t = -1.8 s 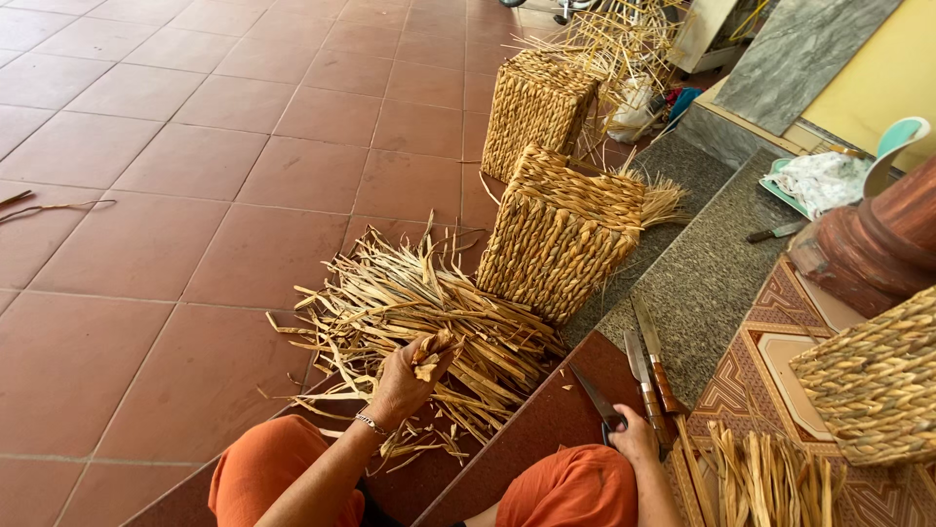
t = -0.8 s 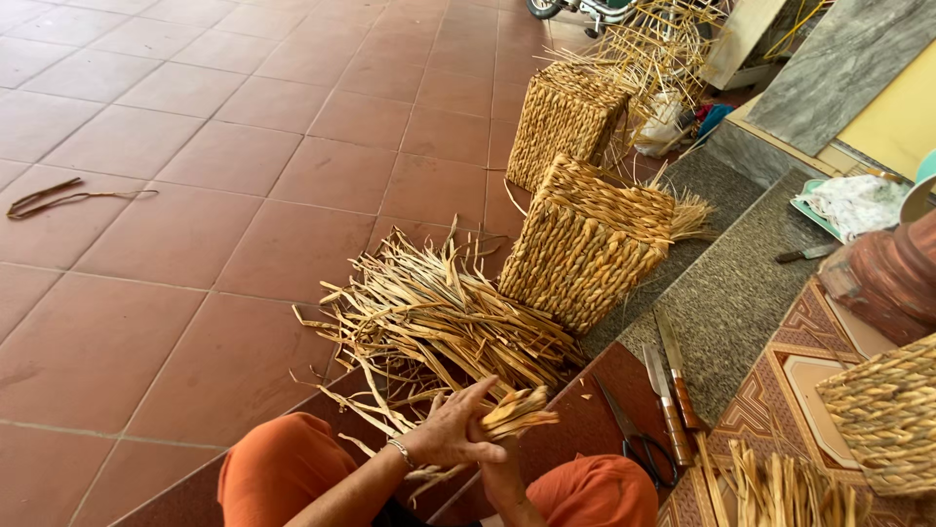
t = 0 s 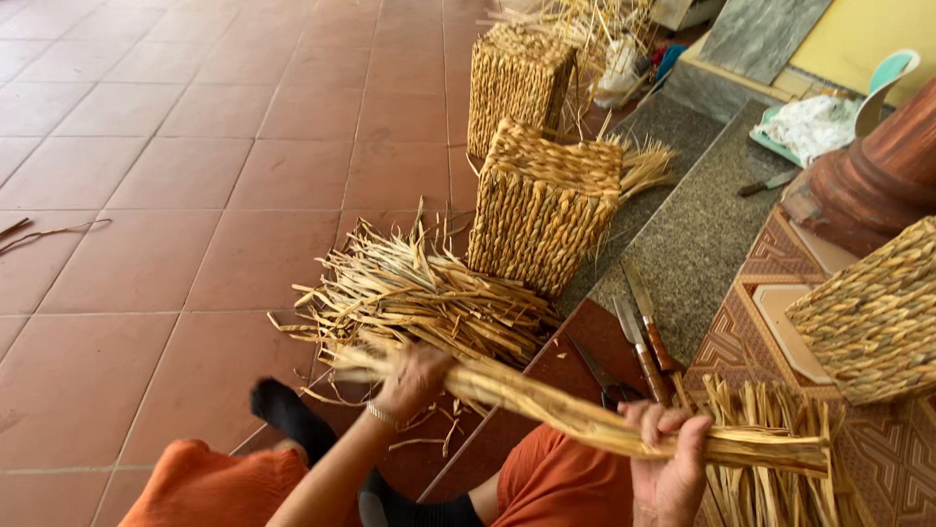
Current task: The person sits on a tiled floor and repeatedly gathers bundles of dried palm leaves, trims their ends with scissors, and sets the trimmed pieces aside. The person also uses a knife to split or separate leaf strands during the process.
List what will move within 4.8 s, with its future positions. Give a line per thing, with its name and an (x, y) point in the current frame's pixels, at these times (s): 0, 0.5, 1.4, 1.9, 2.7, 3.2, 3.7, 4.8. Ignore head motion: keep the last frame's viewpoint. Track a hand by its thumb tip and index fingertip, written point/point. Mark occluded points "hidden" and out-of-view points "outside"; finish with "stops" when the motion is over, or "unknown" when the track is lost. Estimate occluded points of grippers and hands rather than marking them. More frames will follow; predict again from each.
black-handled scissors: (608, 385) (608, 385) (608, 385) (608, 385) (604, 387) (605, 389) (605, 367) (439, 339)
bundle of long dried leaves with a curled tip: (570, 413) (525, 407) (372, 326) (351, 277) (362, 300) (361, 295) (363, 302) (371, 308)
left hand: (451, 366)/(448, 364) (454, 416)/(474, 439) (349, 245)/(359, 257) (379, 258)/(379, 273) (381, 278)/(384, 287) (381, 279)/(386, 283) (381, 281)/(383, 283) (388, 291)/(394, 290)
right hand: (705, 427)/(666, 434) (550, 402)/(535, 398) (399, 464)/(403, 444) (528, 369)/(533, 344) (604, 404)/(622, 377) (605, 405)/(619, 381) (597, 381)/(619, 361) (460, 356)/(428, 356)

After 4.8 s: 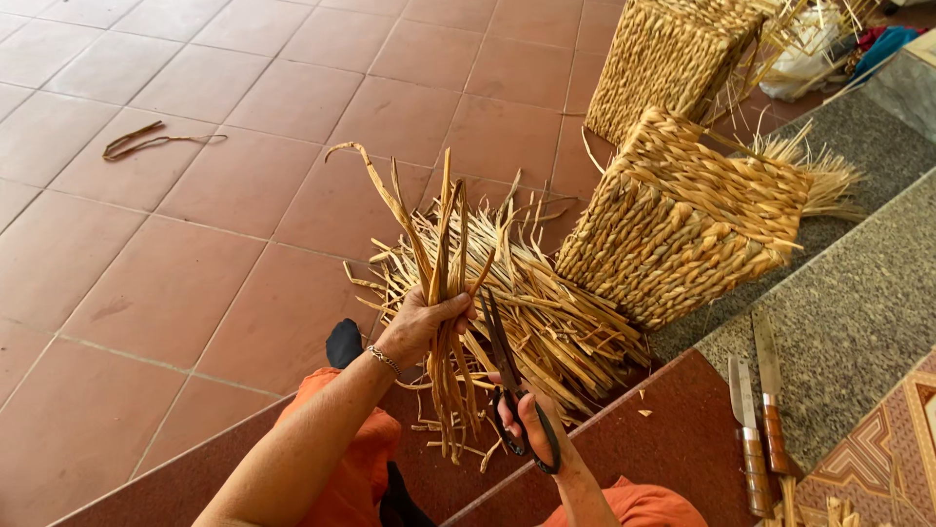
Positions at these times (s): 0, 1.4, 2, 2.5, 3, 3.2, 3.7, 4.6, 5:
black-handled scissors: (512, 386) (550, 367) (562, 357) (565, 367) (572, 366) (564, 370) (567, 373) (596, 362) (605, 360)
bundle of long dried leaves with a curled tip: (442, 310) (443, 316) (451, 338) (462, 339) (465, 342) (468, 340) (463, 346) (461, 359) (455, 354)
left hand: (464, 297)/(471, 295) (474, 308)/(477, 317) (481, 348)/(472, 364) (488, 350)/(486, 357) (485, 354)/(480, 353) (480, 352)/(472, 348) (456, 354)/(456, 346) (453, 365)/(459, 356) (460, 364)/(457, 359)
right hand: (528, 395)/(491, 375) (554, 381)/(534, 353) (564, 366)/(541, 348) (551, 382)/(555, 342) (565, 384)/(552, 350) (573, 383)/(543, 353) (577, 376)/(543, 361) (614, 372)/(576, 340) (608, 369)/(580, 357)

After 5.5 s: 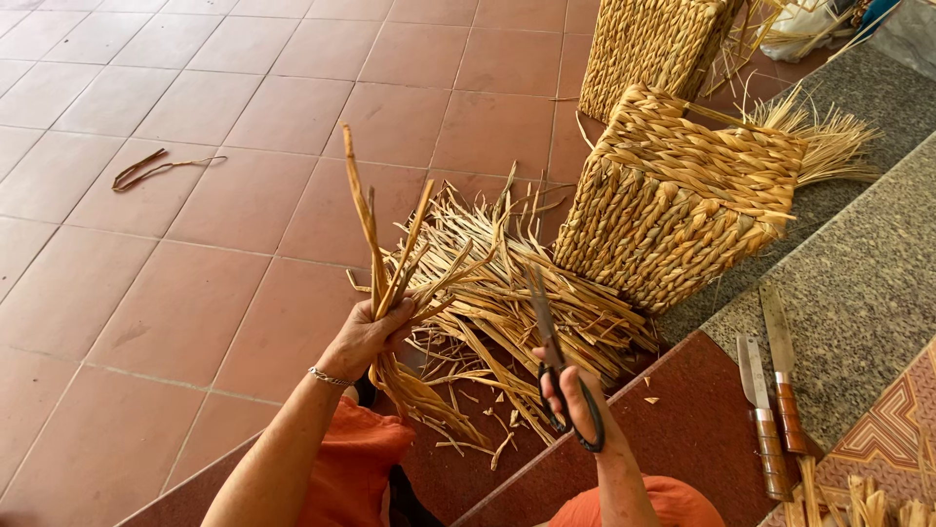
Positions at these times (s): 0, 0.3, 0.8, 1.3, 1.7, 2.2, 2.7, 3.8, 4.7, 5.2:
black-handled scissors: (556, 360) (545, 359) (581, 349) (694, 419) stops
bundle of long dried leaves with a curled tip: (382, 310) (385, 328) (390, 326) (390, 308) (438, 295) (627, 402) outside hidden hidden hidden
left hand: (409, 304)/(421, 307) (412, 324)/(426, 331) (421, 326)/(432, 312) (418, 306)/(425, 316) (473, 290)/(485, 291) (648, 454)/(649, 343) (581, 399)/(590, 385) (540, 415)/(534, 393) (495, 394)/(473, 386) (508, 371)/(503, 382)
right hand: (573, 369)/(537, 352) (568, 365)/(528, 346) (580, 352)/(561, 347) (682, 424)/(704, 390) (650, 433)/(696, 397) (561, 400)/(580, 385) outside outside (503, 402)/(516, 361) (501, 415)/(504, 408)

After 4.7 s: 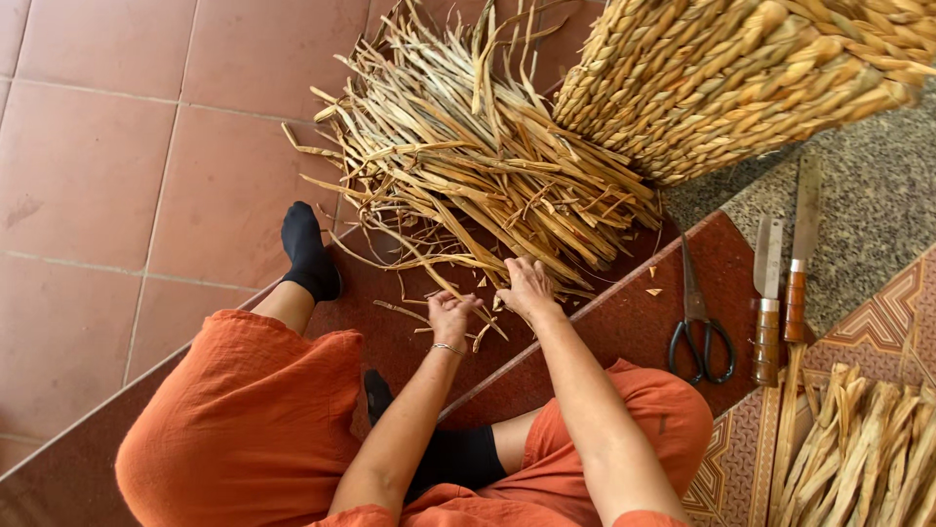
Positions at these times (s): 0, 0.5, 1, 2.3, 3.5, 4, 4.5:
thick bundle of dried leaf strips: hidden (468, 275) (431, 254) (574, 244) (508, 264) (503, 259) (507, 270)
left hand: (478, 283)/(453, 273) (493, 258)/(486, 267) (449, 243)/(441, 227) (550, 306)/(541, 276) (535, 246)/(545, 228) (529, 232)/(529, 220) (521, 236)/(526, 231)
right hand: (488, 290)/(502, 245) (484, 303)/(487, 294) (513, 263)/(539, 234) (617, 251)/(601, 239) (587, 231)/(562, 201) (574, 226)/(555, 213) (545, 243)/(537, 241)

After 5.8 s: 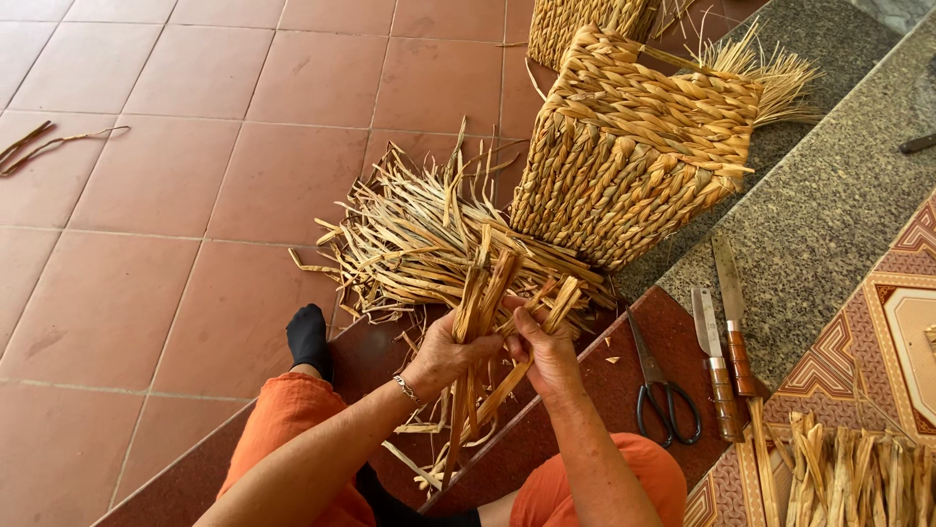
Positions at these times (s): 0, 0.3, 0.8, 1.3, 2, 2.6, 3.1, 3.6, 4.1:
thick bundle of dried leaf strips: (477, 351) (474, 349) (472, 352) (477, 360) (486, 360) (480, 360) (486, 363) (499, 367) (495, 368)
left hand: (497, 343)/(492, 335) (492, 335)/(495, 333) (485, 331)/(489, 329) (496, 340)/(501, 348) (491, 330)/(501, 332) (486, 320)/(488, 323) (486, 319)/(486, 326) (496, 379)/(501, 344) (501, 340)/(504, 309)
right hand: (519, 310)/(507, 305) (547, 300)/(521, 297) (537, 307)/(527, 300) (552, 305)/(516, 295) (530, 311)/(511, 311) (509, 319)/(505, 320) (508, 323)/(503, 320) (509, 333)/(511, 320) (501, 334)/(503, 312)

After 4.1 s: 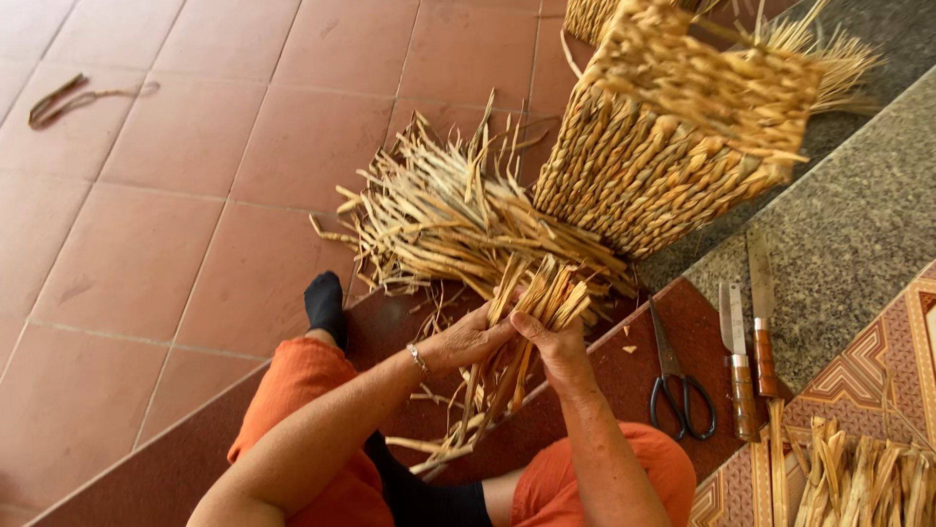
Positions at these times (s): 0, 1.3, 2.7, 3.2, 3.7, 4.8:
black-handled scissors: (671, 372) (671, 372) (671, 372) (671, 372) (666, 370) (541, 297)
thick bundle of dried leaf strips: (509, 348) (569, 327) (519, 352) (509, 351) (464, 309) (447, 304)
left hand: (517, 321)/(522, 290) (490, 313)/(490, 319) (528, 346)/(514, 262) (531, 366)/(542, 309) (488, 268)/(488, 298) (469, 262)/(471, 271)
right hand: (518, 315)/(521, 293) (611, 281)/(602, 277) (537, 311)/(529, 293) (516, 341)/(505, 309) (652, 387)/(676, 365) (543, 300)/(521, 284)

